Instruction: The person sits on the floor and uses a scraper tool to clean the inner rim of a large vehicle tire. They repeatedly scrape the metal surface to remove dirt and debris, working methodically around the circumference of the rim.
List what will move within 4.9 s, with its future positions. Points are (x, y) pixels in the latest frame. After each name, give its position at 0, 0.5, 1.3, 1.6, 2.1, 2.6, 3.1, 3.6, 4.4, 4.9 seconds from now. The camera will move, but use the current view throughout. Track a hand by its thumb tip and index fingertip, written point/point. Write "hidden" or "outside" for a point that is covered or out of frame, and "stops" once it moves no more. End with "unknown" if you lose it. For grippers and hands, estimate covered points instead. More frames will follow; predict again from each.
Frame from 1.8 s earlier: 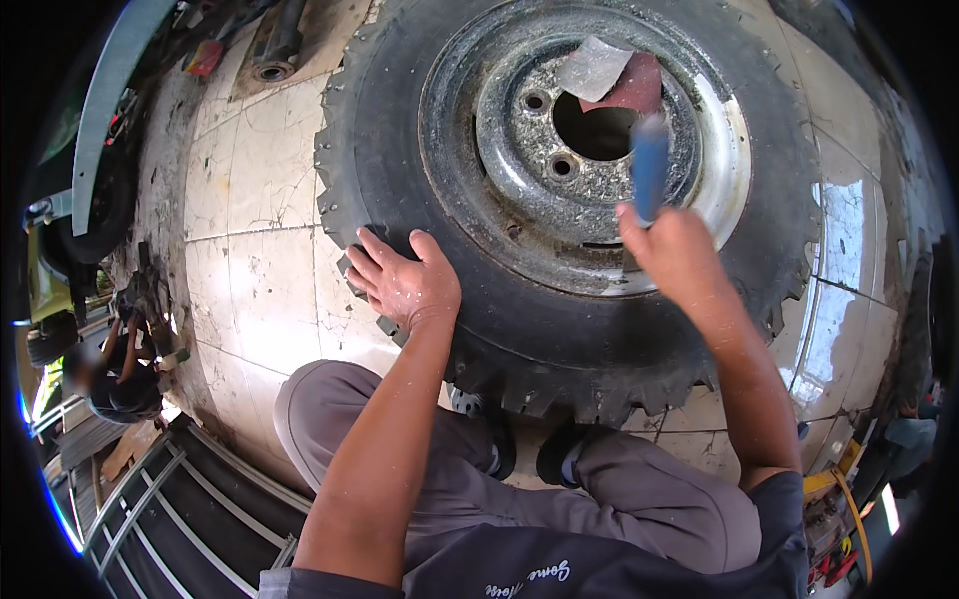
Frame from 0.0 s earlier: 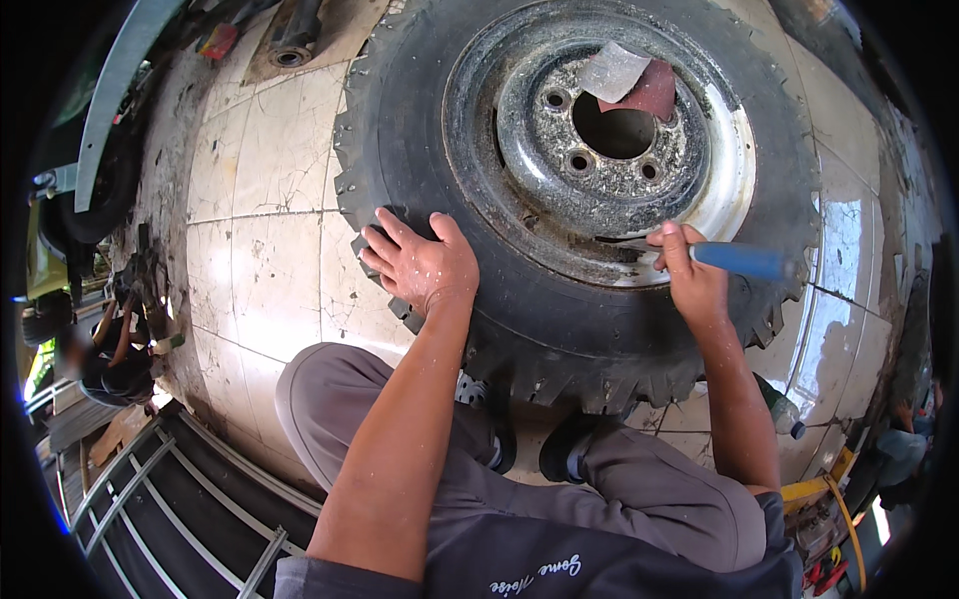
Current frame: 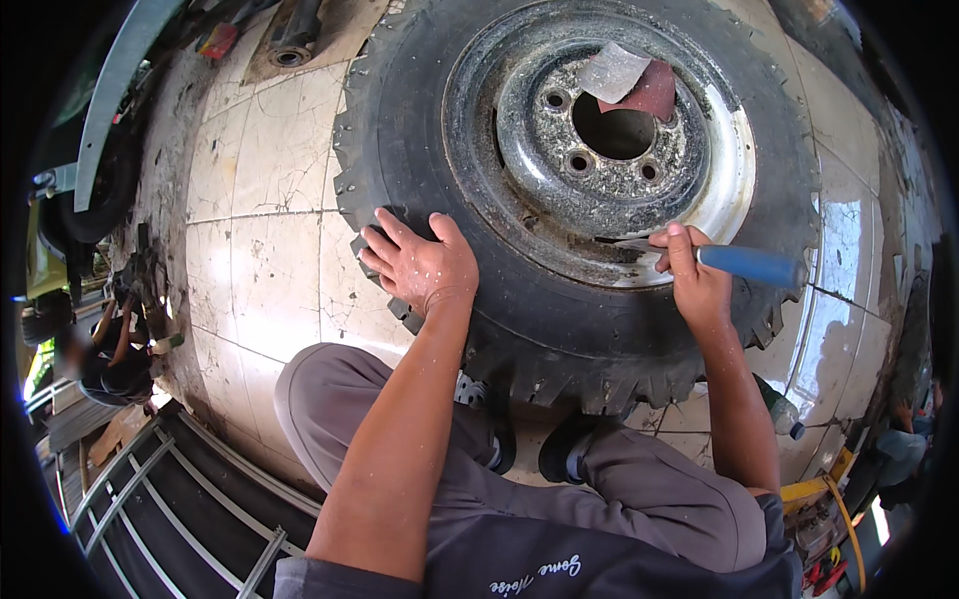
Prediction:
metal scraper with blue handle: (700, 255) (689, 248) (684, 281) (700, 262) (710, 238) (678, 245) (670, 254) (688, 242) (679, 248) (785, 270)
right hand: (670, 225)/(655, 243) (661, 223)/(647, 238) (670, 276)/(667, 259) (672, 260)/(667, 248) (680, 237)/(669, 232) (655, 248)/(647, 242) (646, 255)/(639, 250) (661, 242)/(652, 234) (656, 249)/(653, 239) (748, 276)/(757, 264)

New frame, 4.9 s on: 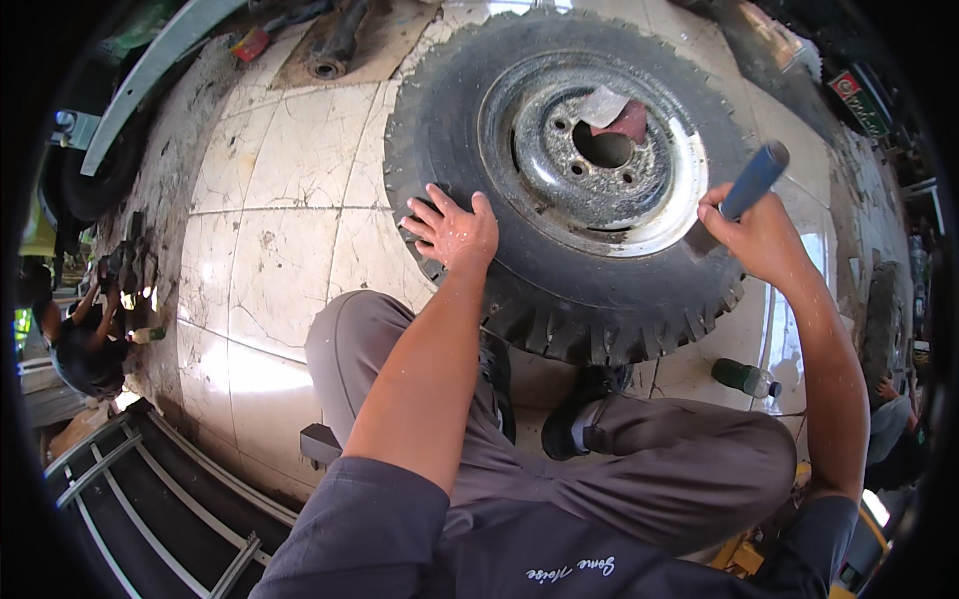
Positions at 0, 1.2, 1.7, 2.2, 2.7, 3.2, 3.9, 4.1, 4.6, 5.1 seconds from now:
metal scraper with blue handle: (728, 208) (688, 215) (677, 213) (648, 219) (683, 230) (660, 226) (668, 226) (685, 216) (676, 235) (695, 218)
left hand: (475, 199)/(425, 190) (503, 253)/(457, 236) (499, 260)/(451, 245) (505, 258)/(457, 240) (503, 258)/(455, 241) (498, 260)/(451, 244) (506, 257)/(457, 242) stops
right hand: (704, 213)/(710, 212) (663, 209)/(657, 219) (661, 204)/(652, 226) (632, 206)/(623, 222) (651, 217)/(636, 227) (639, 216)/(625, 231) (641, 215)/(637, 220) (656, 208)/(655, 214) (653, 222)/(648, 221) (672, 213)/(671, 221)

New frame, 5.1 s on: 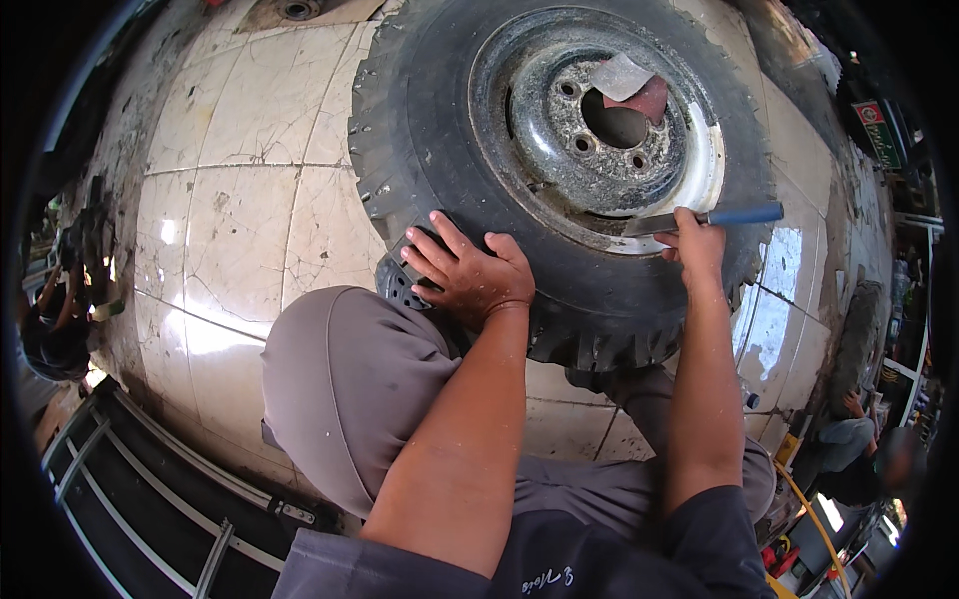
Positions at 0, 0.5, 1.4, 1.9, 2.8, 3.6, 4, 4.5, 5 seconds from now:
metal scraper with blue handle: (703, 219) (697, 224) (656, 219) (635, 274) (627, 269) (634, 258) (629, 263) (649, 279) (681, 271)
right hand: (679, 209)/(675, 215) (670, 211)/(667, 213) (625, 205)/(622, 200) (628, 275)/(624, 248) (632, 294)/(634, 260) (637, 271)/(632, 252) (630, 287)/(629, 255) (654, 292)/(645, 261) (690, 292)/(691, 267)

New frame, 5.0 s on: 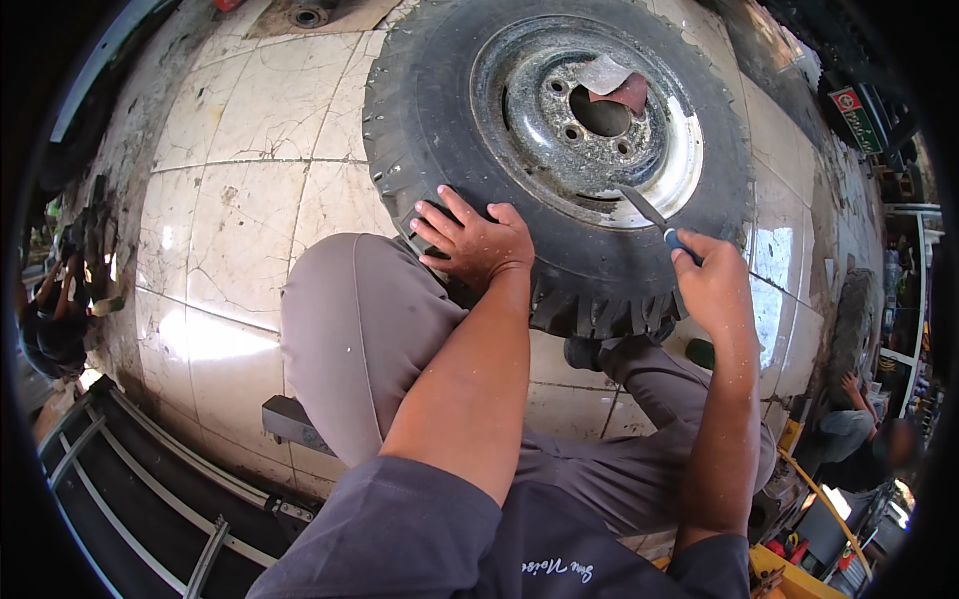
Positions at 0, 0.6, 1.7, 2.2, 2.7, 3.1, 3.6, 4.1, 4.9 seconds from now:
metal scraper with blue handle: (670, 235) (655, 237) (685, 253) (680, 246) (688, 243) (683, 242) (682, 240) (681, 241) (679, 252)
right hand: (679, 252)/(679, 232) (664, 242)/(667, 229) (701, 277)/(702, 254) (692, 265)/(692, 241) (704, 264)/(701, 239) (698, 261)/(694, 241) (696, 259)/(695, 240) (699, 262)/(695, 239) (689, 274)/(687, 247)

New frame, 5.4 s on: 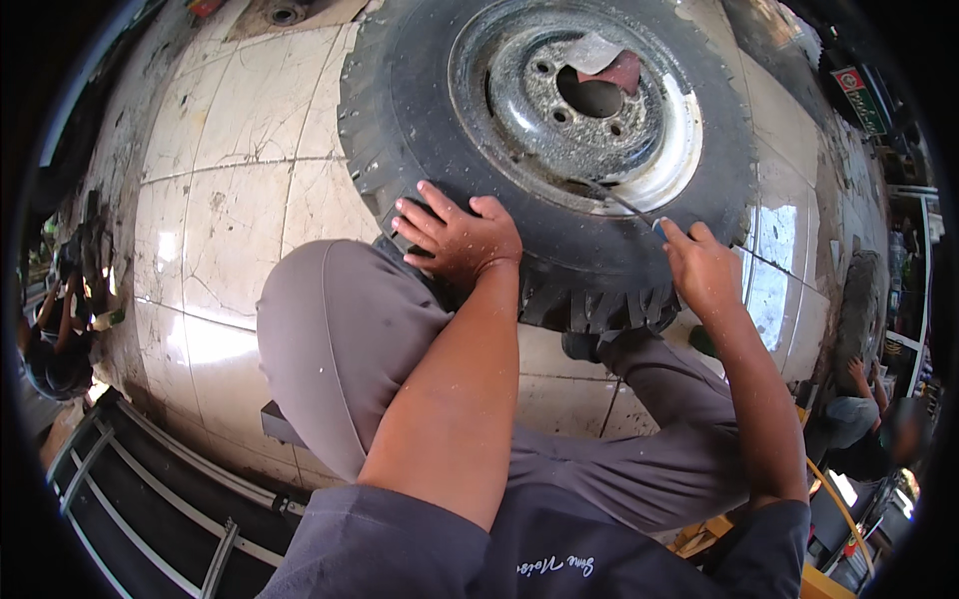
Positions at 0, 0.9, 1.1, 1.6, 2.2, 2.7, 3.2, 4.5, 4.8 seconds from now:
metal scraper with blue handle: (653, 223) (657, 230) (640, 223) (669, 232) (669, 231) (660, 237) (671, 242) (704, 220) (690, 216)
right hand: (675, 252)/(671, 227) (668, 255)/(667, 232) (658, 249)/(655, 225) (685, 255)/(681, 229) (685, 256)/(680, 232) (671, 263)/(667, 235) (690, 273)/(687, 245) (724, 236)/(709, 215) (713, 234)/(699, 217)

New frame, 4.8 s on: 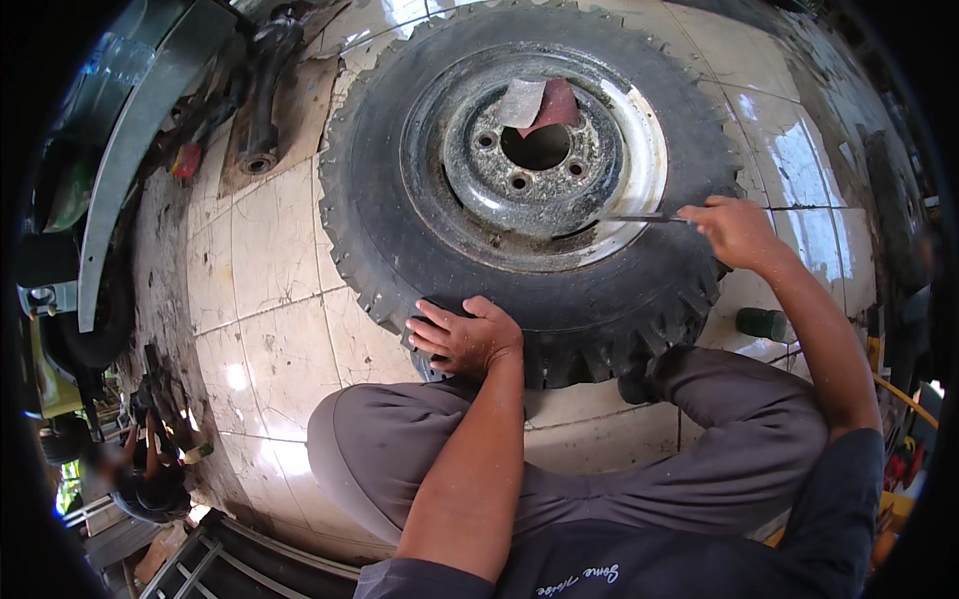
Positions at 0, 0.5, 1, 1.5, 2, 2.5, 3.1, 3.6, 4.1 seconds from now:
metal scraper with blue handle: (677, 219) (686, 215) (677, 216) (661, 220) (680, 215) (672, 222) (673, 217) (653, 224) (682, 219)
right hand: (706, 226)/(686, 215) (715, 228)/(697, 213) (707, 226)/(687, 213) (692, 230)/(671, 217) (704, 222)/(685, 210) (699, 229)/(682, 216) (705, 227)/(686, 211) (684, 232)/(662, 218) (709, 230)/(693, 216)

